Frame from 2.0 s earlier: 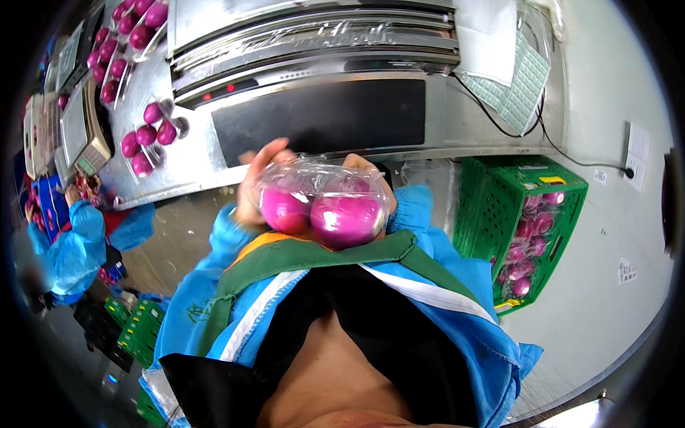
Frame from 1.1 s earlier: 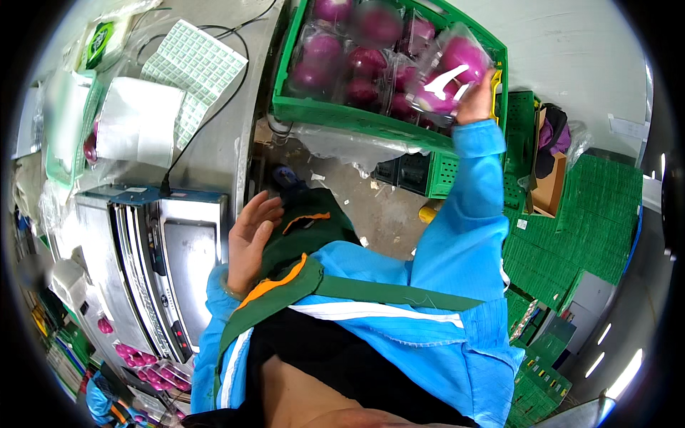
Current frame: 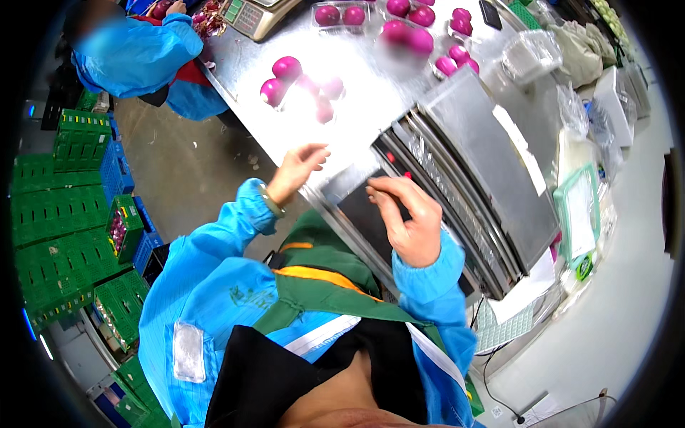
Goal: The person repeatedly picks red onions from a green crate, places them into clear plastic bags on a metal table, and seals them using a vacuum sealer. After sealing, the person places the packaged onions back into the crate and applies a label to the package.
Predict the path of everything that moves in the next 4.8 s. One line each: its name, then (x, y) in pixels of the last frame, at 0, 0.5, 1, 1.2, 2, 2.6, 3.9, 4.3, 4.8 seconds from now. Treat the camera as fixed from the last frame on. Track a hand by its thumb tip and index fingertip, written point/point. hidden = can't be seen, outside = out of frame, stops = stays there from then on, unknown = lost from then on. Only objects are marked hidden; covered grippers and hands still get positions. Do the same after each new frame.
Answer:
clear tray of two red onions: (407, 39) (407, 39) (396, 38) (442, 38) (507, 167) (507, 167) (389, 255) (372, 270) (395, 355)
clear plastic wrap film: hidden hidden hidden hidden (465, 195) (528, 152) (393, 258) (377, 265) (402, 350)
left hand: (328, 154)/(331, 147) (377, 45)/(369, 35) (371, 45)/(376, 37) (404, 52)/(411, 37) (427, 149)/(428, 133) (524, 68)/(528, 79) (328, 200)/(323, 220) (371, 263)/(374, 268) (403, 337)/(419, 318)
right hand: (389, 195)/(385, 182) (428, 40)/(438, 39) (405, 40)/(420, 29) (457, 50)/(478, 39) (502, 242)/(504, 243) (590, 185)/(589, 170) (446, 298)/(435, 299) (394, 309)/(380, 304) (432, 351)/(429, 335)

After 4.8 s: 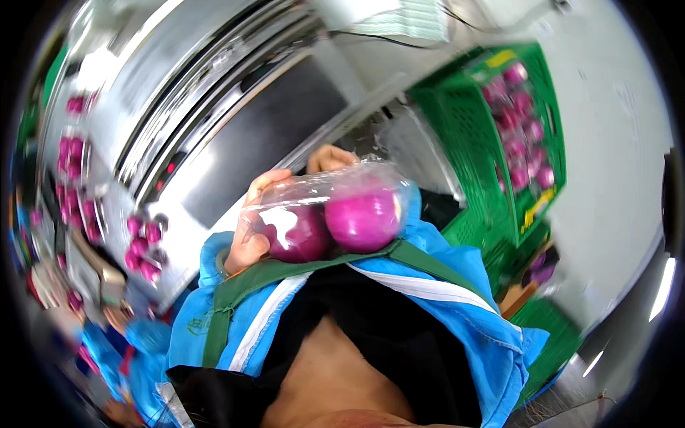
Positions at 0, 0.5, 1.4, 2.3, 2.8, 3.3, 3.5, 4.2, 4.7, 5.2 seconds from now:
clear tray of two red onions: (330, 219) (448, 175) (516, 204) hidden hidden hidden hidden hidden hidden hidden
white sheet of sticker labels: (353, 11) (353, 11) (353, 11) outside outside (561, 16) (571, 59) (543, 198) (533, 214) (518, 188)
clear plastic wrap film: (330, 203) (449, 171) hidden hidden hidden hidden hidden hidden hidden hidden
left hand: (258, 241)/(289, 172) (414, 148)/(412, 133) (512, 202)/(533, 182) (398, 24)/(377, 19) outside (425, 11)/outside (469, 51)/(426, 12) (468, 213)/(470, 203) (491, 221)/(492, 216) (479, 179)/(473, 175)
right hand: (366, 138)/(325, 151) (474, 203)/(463, 169) (510, 210)/(509, 208) outside outside outside (545, 49)/(550, 43) (538, 176)/(537, 169) (535, 203)/(531, 199) (526, 179)/(528, 173)

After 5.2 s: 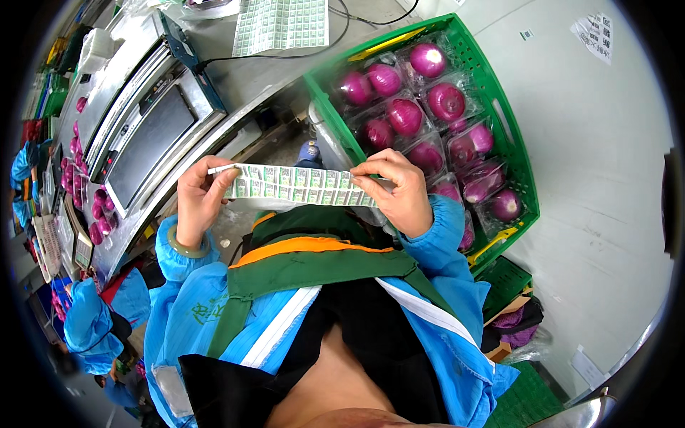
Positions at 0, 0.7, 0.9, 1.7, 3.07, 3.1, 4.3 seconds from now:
white sheet of sticker labels: (300, 185) (311, 163) (309, 166) (313, 184) (328, 192) (328, 192) (344, 207)
left hand: (234, 172)/(235, 169) (243, 132)/(244, 133) (240, 132)/(242, 134) (252, 135)/(253, 132) (276, 141)/(277, 144) (277, 140)/(277, 143) (334, 173)/(330, 179)
right hand: (359, 181)/(359, 171) (387, 62)/(391, 65) (407, 59)/(415, 63) (372, 118)/(361, 114) (459, 88)/(461, 85) (469, 88)/(471, 85) (389, 218)/(390, 204)

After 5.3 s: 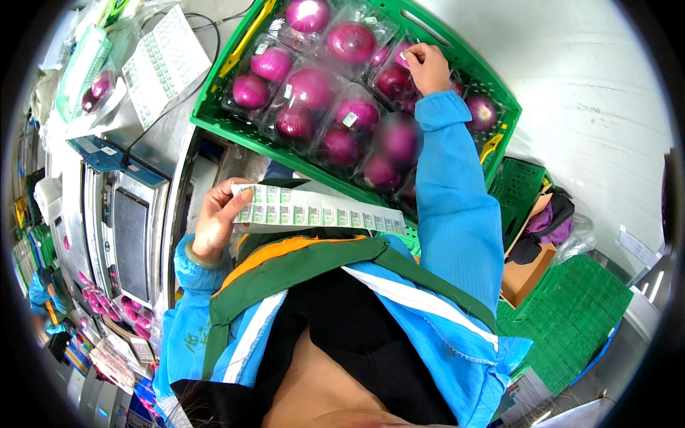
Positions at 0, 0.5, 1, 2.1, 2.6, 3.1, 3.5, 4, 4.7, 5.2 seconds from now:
clear tray of two red onions: (409, 193) (409, 193) (409, 193) (409, 193) (409, 193) (409, 193) (409, 193) (409, 193) (409, 193) (441, 204)
white sheet of sticker labels: (318, 211) (317, 216) (315, 221) (345, 223) (356, 225) (336, 229) (237, 170) (86, 53) (100, 85) hidden
left hand: (248, 192)/(254, 189) (264, 197)/(268, 198) (305, 199)/(306, 210) (278, 199)/(284, 201) (310, 193)/(315, 200) (336, 199)/(335, 215) (124, 148)/(134, 137) (44, 152)/(49, 142) (160, 141)/(158, 133) (259, 23)/(258, 29)
right hand: (405, 53)/(411, 54) (321, 186)/(312, 177) (350, 223)/(349, 214) (452, 86)/(456, 88) (357, 185)/(347, 169) (354, 239)/(356, 231) (436, 160)/(447, 143) (477, 119)/(484, 116) (489, 121)/(498, 114) (473, 172)/(474, 172)

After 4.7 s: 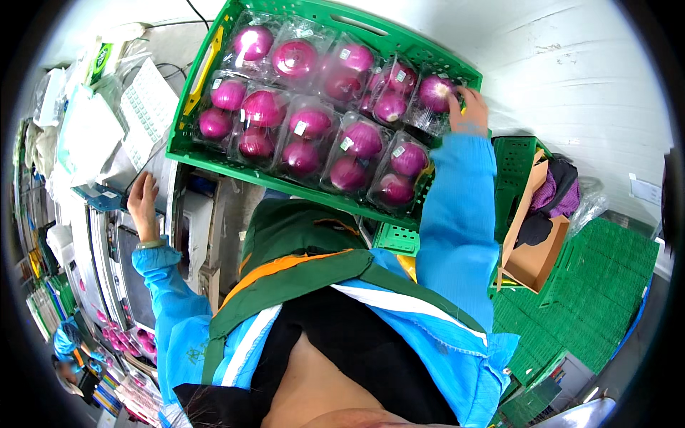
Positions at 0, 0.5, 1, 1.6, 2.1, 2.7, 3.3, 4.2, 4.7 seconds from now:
clear tray of two red onions: (354, 156) (369, 169) (338, 277) outside outside outside outside (449, 387) (450, 387)
clear tray of two red onions: (401, 173) (421, 194) (376, 329) outside outside outside outside (440, 397) (442, 397)
green plastic crate: (321, 112) (338, 115) (352, 196) outside outside outside (404, 427) (452, 381) (452, 383)
left hand: (148, 179)/(146, 173) (212, 61)/(214, 67) (252, 38)/(243, 46) unknown
right hand: (451, 97)/(459, 87) (448, 154)/(452, 154) (439, 302)/(447, 304) outside outside outside outside (420, 389)/(418, 387) (421, 389)/(417, 387)

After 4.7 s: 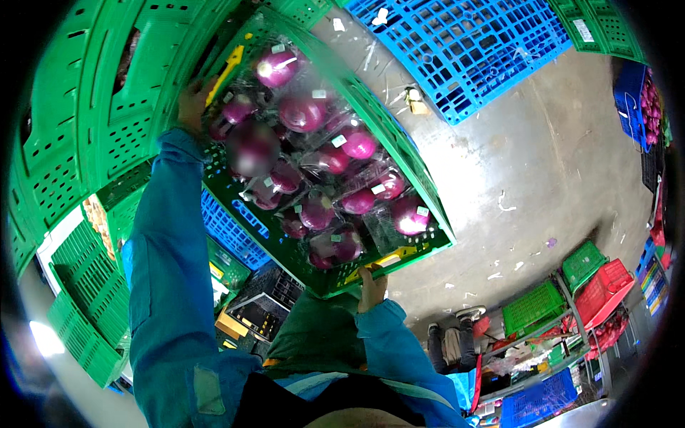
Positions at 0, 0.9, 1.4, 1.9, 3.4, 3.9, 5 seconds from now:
green plastic crate: (316, 160) (384, 339) stops
green plastic crate: hidden hidden (279, 353) (279, 353) (273, 349) (262, 361) (278, 380)
left hand: (215, 79)/(209, 80) (344, 247)/(349, 239) (464, 270)/(464, 263) (423, 343)/(424, 341) (290, 349)/(290, 346) (270, 350)/(269, 349) (288, 372)/(291, 372)
right hand: (361, 270)/(369, 263) (353, 282)/(359, 273) (455, 346)/(459, 339) (369, 350)/(368, 345) (271, 341)/(267, 337) (250, 353)/(248, 353) (244, 350)/(242, 350)

